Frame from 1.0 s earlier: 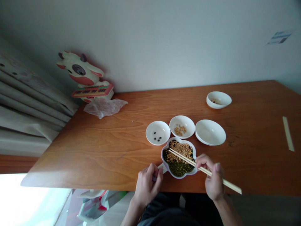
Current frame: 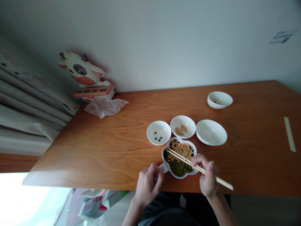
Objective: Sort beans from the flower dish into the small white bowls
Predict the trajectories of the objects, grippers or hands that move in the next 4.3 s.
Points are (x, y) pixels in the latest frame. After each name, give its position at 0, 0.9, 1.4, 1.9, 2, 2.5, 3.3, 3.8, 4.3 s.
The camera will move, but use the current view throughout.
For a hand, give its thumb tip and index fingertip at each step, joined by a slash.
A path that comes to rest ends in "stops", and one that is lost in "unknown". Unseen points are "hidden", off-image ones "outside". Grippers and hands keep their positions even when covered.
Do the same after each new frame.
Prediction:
pair of wooden chopsticks: (200, 169) (201, 169) (202, 169) (201, 169) (201, 169) (204, 170) (228, 176) (206, 171) (202, 170)
right hand: (212, 164)/(193, 169) (216, 165)/(194, 170) (216, 165)/(194, 170) (216, 167)/(194, 170) (215, 167)/(194, 170) (223, 170)/(198, 171) (262, 185)/(221, 174) (223, 171)/(199, 169) (217, 168)/(196, 169)

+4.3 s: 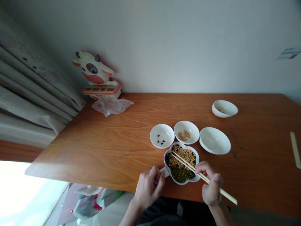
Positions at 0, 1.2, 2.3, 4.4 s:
pair of wooden chopsticks: (204, 178) (229, 171) (219, 183) (216, 186)
right hand: (219, 178)/(197, 177) (265, 187)/(222, 167) (223, 177)/(220, 168) (215, 178)/(215, 168)

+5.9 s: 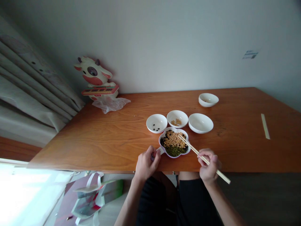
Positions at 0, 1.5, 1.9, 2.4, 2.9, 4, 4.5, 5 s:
pair of wooden chopsticks: (204, 159) (208, 162) (206, 161) (201, 157) (199, 153) (203, 153) (208, 142) (199, 150)
right hand: (203, 157)/(203, 149) (210, 158)/(205, 154) (205, 158)/(201, 154) (213, 156)/(195, 156) (203, 152)/(194, 151) (216, 150)/(198, 154) (229, 143)/(207, 141) (213, 147)/(194, 151)

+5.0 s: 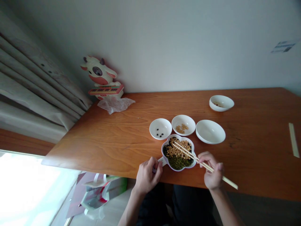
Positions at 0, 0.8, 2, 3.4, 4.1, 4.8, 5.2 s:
pair of wooden chopsticks: (206, 165) (201, 162) (219, 164) (201, 164) (212, 159) (199, 163) (199, 163)
right hand: (223, 165)/(200, 164) (213, 161)/(196, 162) (244, 169)/(212, 161) (213, 160)/(196, 163) (234, 168)/(210, 157) (209, 165)/(194, 161) (207, 163)/(193, 161)

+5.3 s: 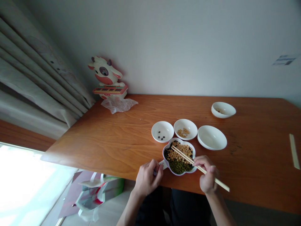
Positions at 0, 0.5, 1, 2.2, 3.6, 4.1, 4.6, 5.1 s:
pair of wooden chopsticks: (201, 169) (214, 164) (202, 166) (204, 166) (203, 169) (201, 165) (198, 165) (200, 169)
right hand: (211, 170)/(195, 167) (237, 174)/(212, 162) (200, 163)/(197, 157) (200, 164)/(198, 157) (197, 164)/(196, 158) (196, 163)/(195, 155) (194, 164)/(192, 156) (199, 169)/(195, 162)

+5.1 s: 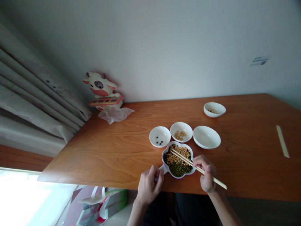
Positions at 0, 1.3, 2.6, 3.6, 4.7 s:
right hand: (198, 170)/(193, 163) (195, 168)/(193, 161) (217, 167)/(196, 164) (201, 169)/(196, 166) (199, 169)/(196, 162)

